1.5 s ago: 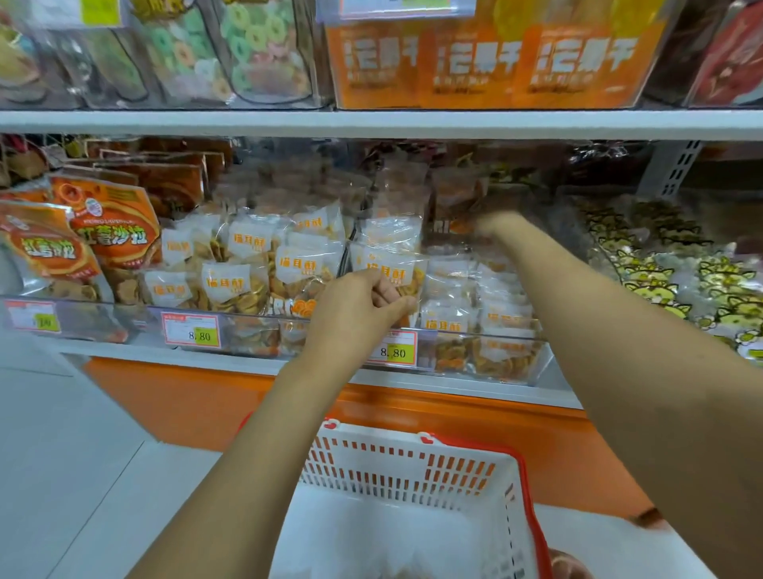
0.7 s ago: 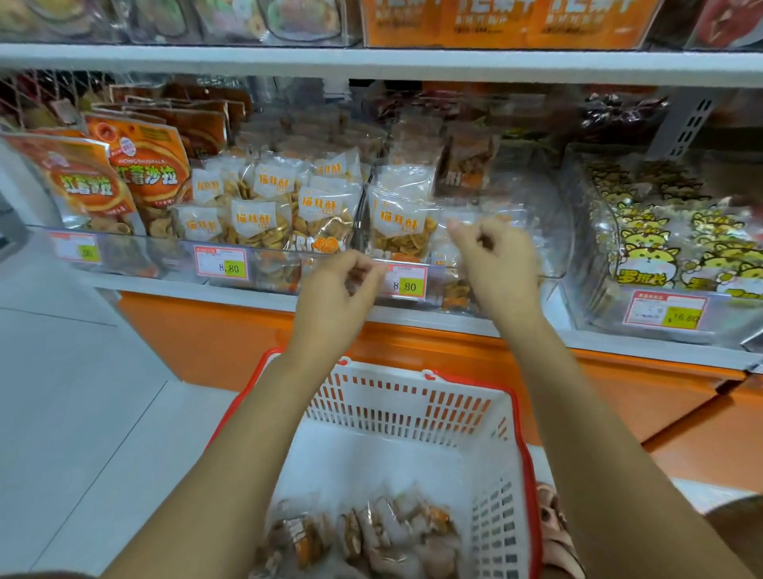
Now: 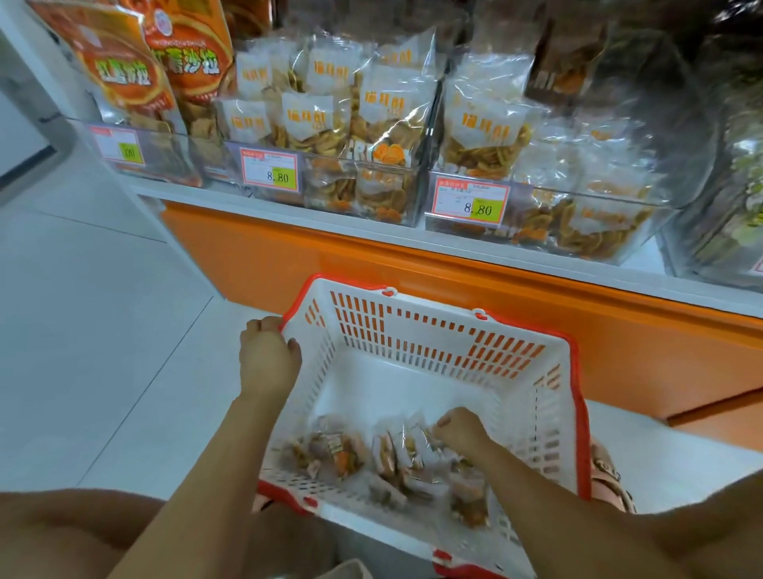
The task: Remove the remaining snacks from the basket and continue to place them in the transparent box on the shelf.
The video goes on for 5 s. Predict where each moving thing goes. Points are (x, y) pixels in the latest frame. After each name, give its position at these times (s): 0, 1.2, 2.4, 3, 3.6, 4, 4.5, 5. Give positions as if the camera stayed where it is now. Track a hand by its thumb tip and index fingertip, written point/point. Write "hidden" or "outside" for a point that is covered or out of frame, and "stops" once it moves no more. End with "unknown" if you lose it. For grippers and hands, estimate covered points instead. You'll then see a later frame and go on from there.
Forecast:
white shopping basket with red rim: (423, 418) (447, 371) (447, 371) (447, 371) (447, 371) (447, 371) (414, 418) (420, 418)
clear snack packet with orange lettering: (439, 442) (393, 304) (512, 265) (582, 74) (551, 76) stops
clear snack packet with orange lettering: (459, 448) (459, 448) (459, 448) (459, 448) (459, 448) (459, 448) (459, 448) (444, 438)
left hand: (286, 345)/(277, 326) (378, 287)/(398, 297) (546, 169)/(465, 215) (518, 138)/(503, 135) (511, 140)/(500, 135) (482, 154)/(486, 154) (288, 341)/(288, 327) (261, 350)/(272, 359)
right hand: (436, 436)/(440, 440) (437, 320)/(393, 298) (502, 250)/(539, 261) (593, 61)/(597, 73) (577, 77)/(566, 85) (588, 92)/(575, 146) (438, 395)/(452, 403) (437, 433)/(448, 436)

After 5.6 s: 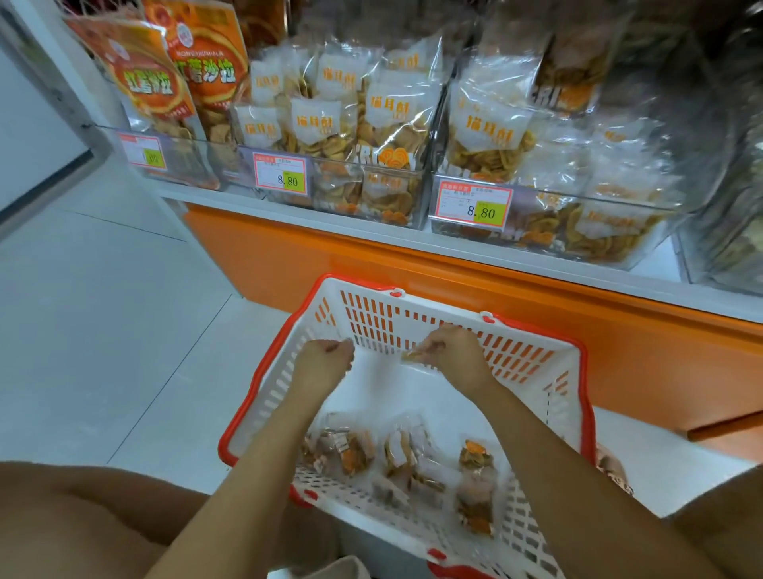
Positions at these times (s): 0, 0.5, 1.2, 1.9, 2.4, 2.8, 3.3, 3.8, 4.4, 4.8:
clear snack packet with orange lettering: (415, 355) (403, 320) (435, 380) (397, 379) (386, 380) (400, 342) (537, 191) (598, 55) (578, 69) (583, 74)
left hand: (349, 343)/(353, 363) (367, 291)/(384, 298) (394, 268)/(403, 281) (318, 362)/(321, 371) (348, 386)/(329, 371) (397, 377)/(398, 369) (503, 223)/(502, 230) (498, 145)/(494, 156) (495, 146)/(496, 153) (404, 217)/(380, 258)
right hand: (416, 359)/(415, 355) (423, 355)/(422, 355) (481, 319)/(463, 323) (403, 382)/(422, 374) (396, 372)/(398, 369) (408, 308)/(408, 325) (542, 206)/(564, 226) (611, 57)/(619, 80) (590, 82)/(623, 71) (522, 148)/(550, 189)

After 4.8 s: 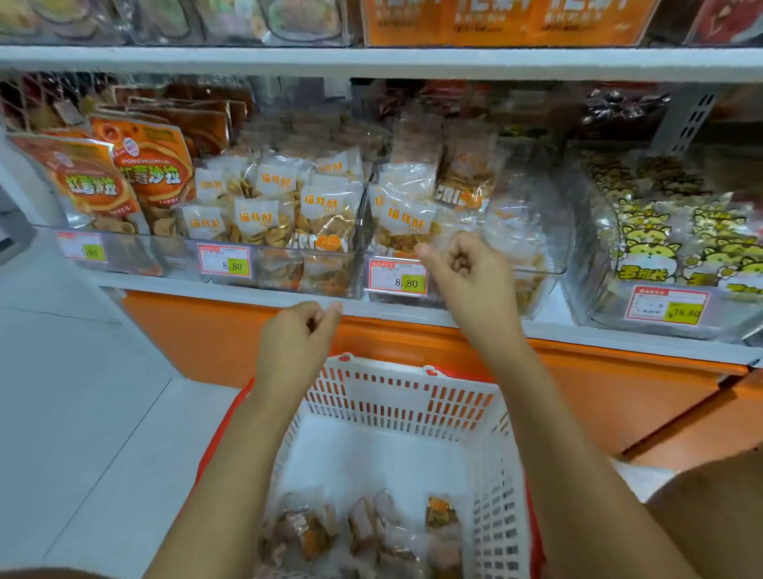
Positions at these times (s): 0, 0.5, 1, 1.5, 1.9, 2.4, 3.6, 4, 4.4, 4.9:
white shopping basket with red rim: (381, 478) (384, 492) (379, 489) (370, 493) (390, 437) stops
clear snack packet with orange lettering: (305, 528) (305, 528) (300, 536) (294, 466) (315, 387) (360, 363) (472, 192) (461, 183) (462, 178) (466, 190)
left hand: (336, 302)/(318, 340) (226, 429)/(207, 414) (227, 432)/(219, 415) (248, 418)/(228, 404) (275, 375)/(306, 408) (314, 355)/(345, 390) (420, 215)/(405, 227) (422, 219)/(402, 233) (407, 233)/(393, 242) (371, 290)/(356, 322)
right hand: (419, 247)/(444, 276) (343, 483)/(347, 463) (326, 517)/(318, 511) (299, 472)/(307, 448) (323, 364)/(326, 365) (397, 327)/(384, 366) (473, 208)/(483, 211) (472, 197)/(473, 183) (463, 186)/(487, 192) (445, 226)/(465, 260)

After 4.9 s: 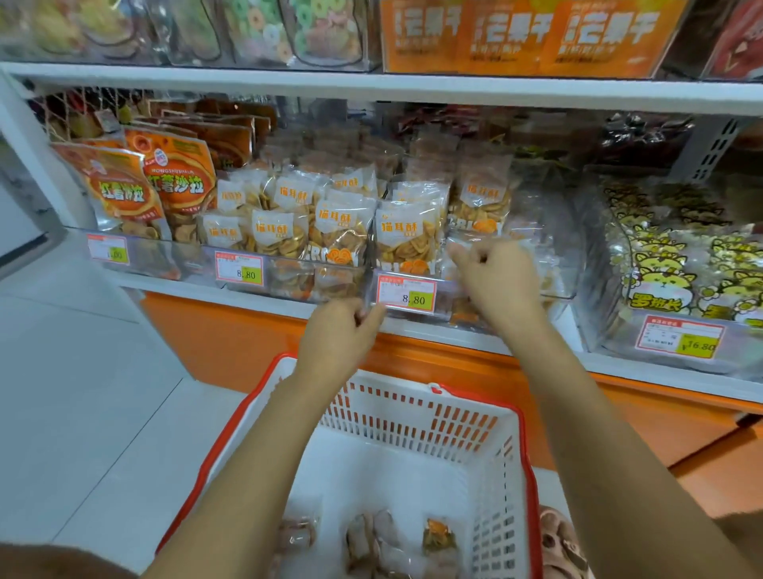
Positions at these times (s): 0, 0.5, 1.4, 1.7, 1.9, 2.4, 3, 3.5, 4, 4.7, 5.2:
white shopping basket with red rim: (370, 478) (369, 507) (372, 466) (367, 470) (375, 482) (394, 491) stops
clear snack packet with orange lettering: (298, 531) (298, 531) (292, 527) (296, 522) (312, 509) (315, 428) (384, 358) (443, 356) (488, 215) (474, 215) (474, 222)
left hand: (381, 303)/(364, 334) (247, 445)/(232, 426) (228, 430)/(234, 430) (230, 431)/(234, 435) (235, 440)/(235, 439) (294, 388)/(299, 379) (329, 306)/(338, 334) (436, 266)/(415, 304) (406, 254)/(404, 246) (403, 255)/(405, 243) (262, 411)/(260, 400)
right hand: (457, 243)/(476, 278) (375, 488)/(390, 470) (310, 562)/(295, 506) (319, 539)/(303, 506) (319, 524)/(316, 490) (323, 420)/(308, 437) (404, 309)/(416, 363) (438, 341)/(435, 340) (498, 218)/(503, 226) (485, 215)/(521, 196) (340, 387)/(347, 386)

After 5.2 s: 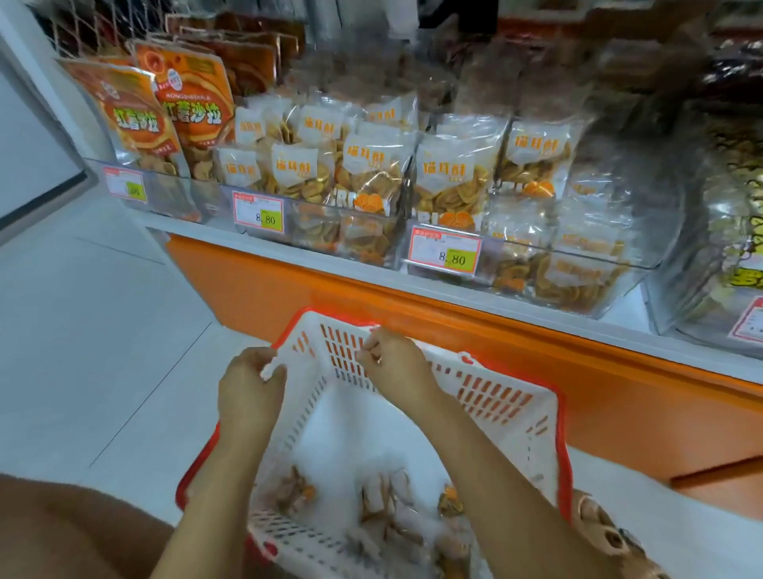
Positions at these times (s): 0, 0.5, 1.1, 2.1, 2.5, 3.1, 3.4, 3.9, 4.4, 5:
white shopping basket with red rim: (381, 460) (377, 441) (374, 442) (380, 523) stops
clear snack packet with orange lettering: (293, 491) (292, 496) (296, 508) (368, 370) (418, 362) (496, 311) (517, 286) (596, 142) (526, 172) (528, 172)
left hand: (278, 365)/(276, 353) (246, 399)/(242, 395) (243, 396)/(237, 399) (338, 368)/(337, 394) (397, 346)/(417, 355) (448, 264)/(455, 325) (481, 220)/(498, 250) (475, 121)/(471, 135) (474, 183)/(468, 150) (346, 309)/(339, 329)
right hand: (359, 348)/(366, 348) (313, 495)/(295, 462) (299, 513)/(290, 492) (374, 392)/(383, 377) (457, 357)/(411, 358) (582, 270)/(518, 297) (587, 256)/(532, 282) (603, 151)/(615, 171) (543, 168)/(576, 162) (384, 298)/(409, 317)

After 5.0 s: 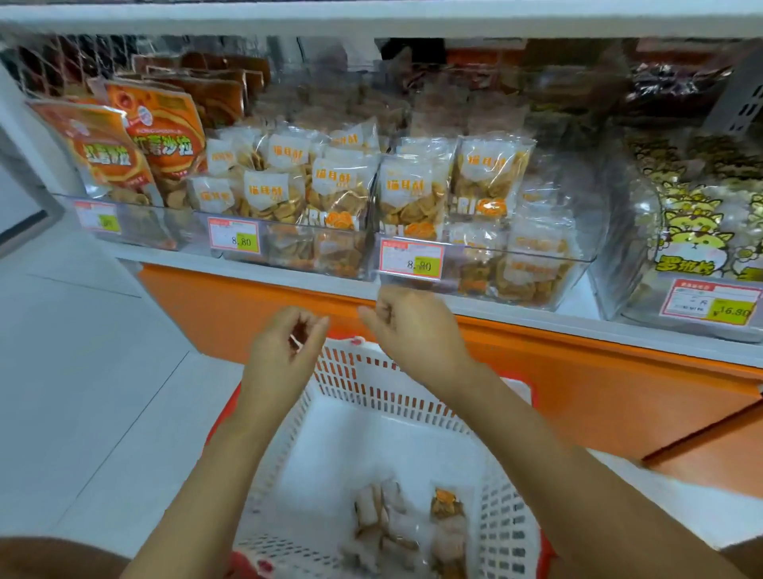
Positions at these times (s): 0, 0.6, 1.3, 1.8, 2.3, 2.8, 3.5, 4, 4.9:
clear snack packet with orange lettering: (370, 510) (370, 510) (329, 465) (339, 371) (381, 320) (487, 221) (479, 182) (486, 182) (501, 195)
left hand: (324, 319)/(319, 338) (241, 417)/(224, 389) (237, 406)/(227, 385) (301, 371)/(318, 396) (333, 287)/(341, 325) (380, 219)/(384, 222) (363, 256)/(362, 248) (344, 269)/(348, 255) (263, 424)/(235, 403)
right hand: (359, 305)/(383, 321) (372, 500)/(348, 466) (317, 474)/(330, 472) (346, 336)/(324, 361) (401, 298)/(385, 327) (505, 238)/(508, 254) (494, 189)/(521, 190) (491, 190)/(512, 192) (404, 539)/(405, 531)

